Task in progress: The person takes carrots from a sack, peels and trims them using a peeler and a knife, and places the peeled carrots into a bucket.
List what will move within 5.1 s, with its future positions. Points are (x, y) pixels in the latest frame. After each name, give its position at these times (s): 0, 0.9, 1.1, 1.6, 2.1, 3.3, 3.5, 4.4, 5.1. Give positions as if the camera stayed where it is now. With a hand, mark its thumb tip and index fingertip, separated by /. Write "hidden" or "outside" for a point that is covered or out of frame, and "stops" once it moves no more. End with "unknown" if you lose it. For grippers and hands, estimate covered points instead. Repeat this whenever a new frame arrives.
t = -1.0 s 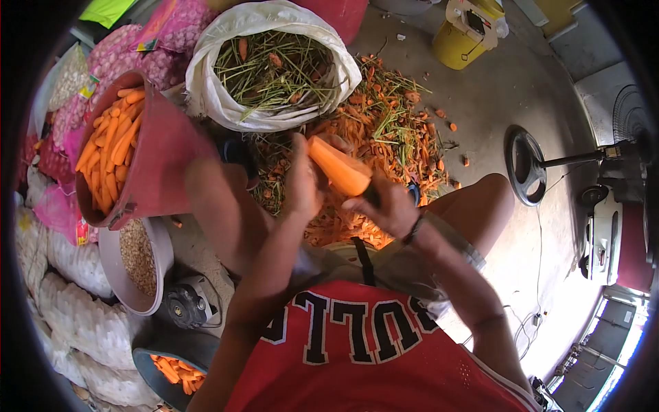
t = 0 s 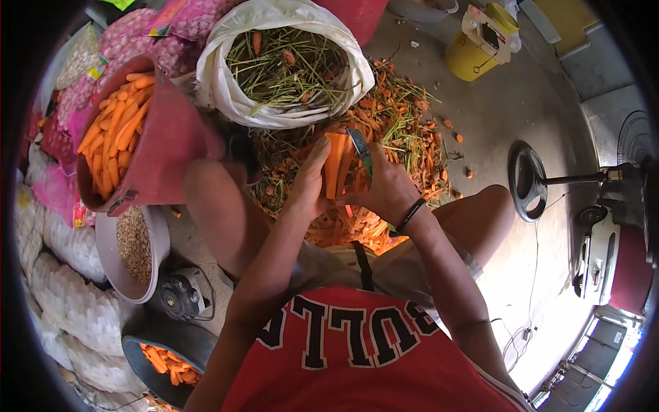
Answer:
thick peeled carrot, split lengthwise: (338, 163) (331, 159) (330, 160) (316, 173) hidden hidden hidden hidden hidden
green-handled knife: (362, 152) (352, 194) (363, 187) (386, 171) (370, 136) (354, 133) (356, 137) (348, 155) (373, 137)
red vegetable peeler: (348, 210) (347, 184) (347, 179) (326, 213) (296, 121) (345, 144) (347, 149) (345, 163) (361, 161)
left hand: (322, 139)/(342, 136) (318, 140)/(331, 139) (324, 143)/(320, 135) (305, 150)/(319, 152) (241, 89)/(265, 72) (219, 68)/(215, 59) (228, 46)/(217, 40) (275, 12)/(271, 3) (311, 94)/(311, 94)
right hand: (338, 205)/(371, 149) (336, 196)/(349, 191) (336, 194)/(338, 206) (381, 183)/(388, 169) (357, 141)/(353, 130) (359, 136)/(354, 127) (362, 140)/(357, 132) (351, 155)/(345, 149) (370, 144)/(367, 133)

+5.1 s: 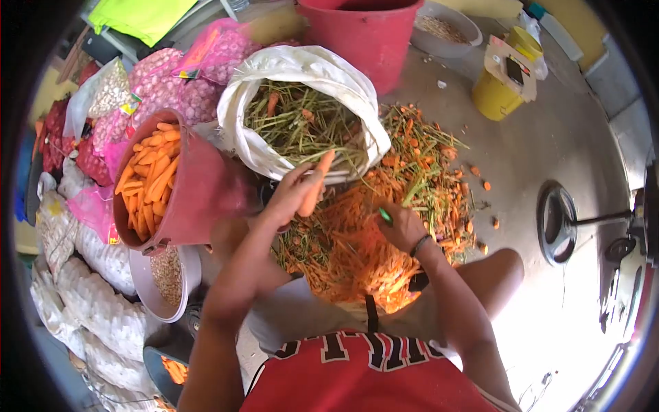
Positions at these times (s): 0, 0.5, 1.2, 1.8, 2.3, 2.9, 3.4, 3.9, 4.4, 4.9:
green-handled knife: (383, 213) (390, 228) (422, 203) (371, 249) (378, 231) (411, 214) (385, 238) (370, 253) (396, 217) (415, 205)
red vegetable peeler: (370, 237) (377, 249) (390, 216) (345, 271) (357, 252) (379, 227) (356, 251) (344, 264) (370, 230) (380, 220)
slender whole carrot: (315, 183) (351, 238) (346, 250) (341, 250) (340, 256) (338, 253) (337, 248) (337, 256) stops
left hand: (321, 174)/(323, 169) (356, 229)/(358, 214) (350, 233)/(360, 220) (346, 226)/(354, 216) (343, 236)/(352, 224) (342, 230)/(352, 223) (339, 225)/(352, 221) (341, 228)/(354, 223) (343, 235)/(354, 230) (344, 235)/(355, 231)
right hand: (379, 220)/(378, 209) (383, 243)/(387, 222) (391, 217)/(413, 191) (360, 254)/(374, 226) (365, 246)/(380, 216) (378, 227)/(399, 203) (359, 249)/(379, 215) (351, 263)/(367, 234) (372, 228)/(394, 204) (389, 213)/(410, 196)

